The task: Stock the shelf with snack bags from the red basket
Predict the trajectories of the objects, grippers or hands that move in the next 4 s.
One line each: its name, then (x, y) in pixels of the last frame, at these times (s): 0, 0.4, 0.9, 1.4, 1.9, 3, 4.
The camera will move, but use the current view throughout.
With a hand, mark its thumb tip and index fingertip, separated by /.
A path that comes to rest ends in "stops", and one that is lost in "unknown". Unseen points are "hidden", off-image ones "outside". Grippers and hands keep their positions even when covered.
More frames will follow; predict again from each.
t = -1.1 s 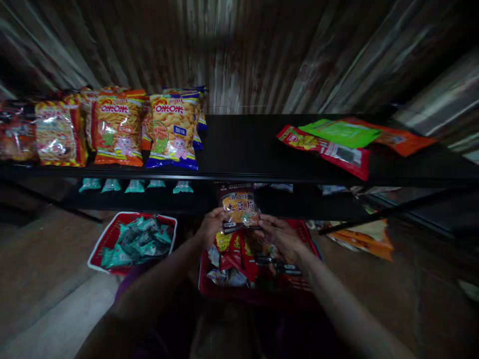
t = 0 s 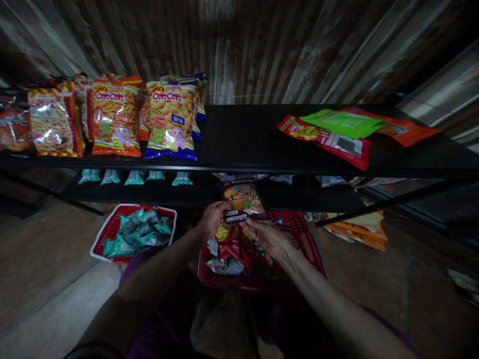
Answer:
brown potato slice snack bag: (242, 200) (236, 199) (236, 199) (236, 201) (236, 203) (244, 222) (243, 224)
left hand: (228, 211)/(228, 213) (224, 208)/(225, 208) (226, 205)/(226, 208) (228, 210)/(223, 208) (231, 205)/(233, 203) (237, 213)/(240, 212) (226, 200)/(231, 207)
right hand: (247, 228)/(247, 227) (250, 225)/(253, 230) (250, 225)/(254, 229) (247, 229)/(250, 229) (249, 239)/(240, 239) (267, 209)/(266, 211) (264, 208)/(266, 208)

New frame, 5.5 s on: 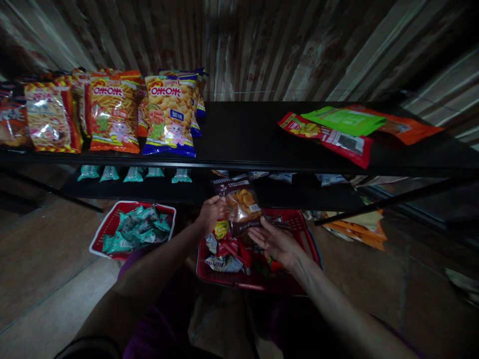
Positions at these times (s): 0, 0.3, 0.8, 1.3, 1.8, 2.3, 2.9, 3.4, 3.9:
brown potato slice snack bag: (240, 204) (243, 205) (241, 204) (244, 202) (245, 203) (242, 202) (238, 211) (239, 217) (239, 210)
left hand: (229, 205)/(225, 207) (229, 204)/(225, 206) (223, 199)/(221, 200) (233, 207)/(235, 204) (237, 216)/(237, 205) (235, 218)/(236, 208) (215, 192)/(217, 192) (223, 199)/(215, 203) (217, 195)/(210, 200)
right hand: (261, 226)/(260, 228) (251, 235)/(256, 236) (248, 237)/(255, 238) (247, 236)/(255, 238) (250, 237)/(259, 243) (272, 226)/(274, 229) (272, 226)/(277, 232) (269, 219)/(273, 223) (266, 223)/(269, 224)

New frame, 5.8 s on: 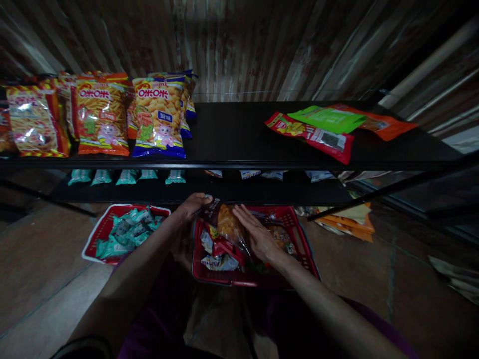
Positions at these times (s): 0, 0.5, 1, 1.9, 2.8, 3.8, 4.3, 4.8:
brown potato slice snack bag: (227, 223) (223, 221) (227, 216) (225, 217) (230, 220) (268, 183) (235, 80) (220, 83)
right hand: (249, 239)/(234, 219) (243, 239)/(229, 223) (241, 250)/(235, 225) (242, 227)/(238, 223) unknown

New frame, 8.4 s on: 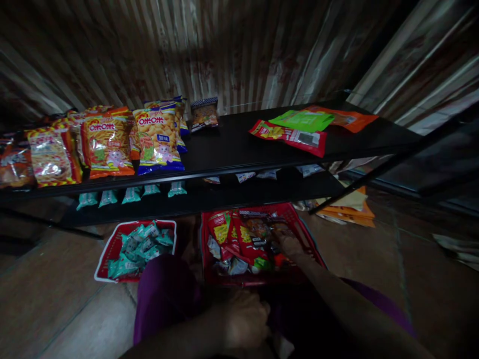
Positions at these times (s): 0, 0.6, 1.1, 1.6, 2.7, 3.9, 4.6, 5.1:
brown potato slice snack bag: (257, 231) (251, 233) (231, 226) (239, 223) (245, 232) (238, 214) (239, 212) (231, 210)
left hand: (271, 343)/(264, 333) (235, 240)/(237, 245) (231, 233)/(230, 231) (226, 213)/(232, 215) (223, 208)/(230, 215) (226, 223)/(227, 224) unknown
right hand: (278, 252)/(273, 242) (263, 253)/(252, 240) (250, 232)/(247, 226) (255, 205)/(257, 207) (256, 203)/(257, 208) (256, 218)/(259, 218) (256, 212)/(258, 218) (253, 224)/(252, 225)

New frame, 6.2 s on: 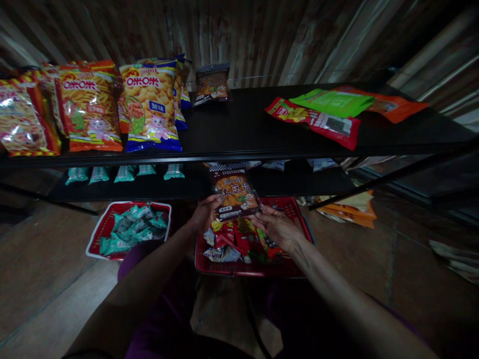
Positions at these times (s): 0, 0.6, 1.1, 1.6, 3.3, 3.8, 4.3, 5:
brown potato slice snack bag: (234, 192) (237, 190) (236, 188) (244, 196) (246, 200) (245, 201) (242, 200) (228, 202)
left hand: (223, 207)/(224, 203) (233, 222)/(231, 204) (230, 221)/(228, 200) (232, 230)/(233, 205) (230, 218)/(230, 201) (229, 216)/(231, 205) (237, 218)/(233, 203) (228, 210)/(238, 209)
right hand: (256, 224)/(261, 217) (260, 219)/(267, 215) (258, 223)/(263, 216) (262, 206)/(263, 202) unknown

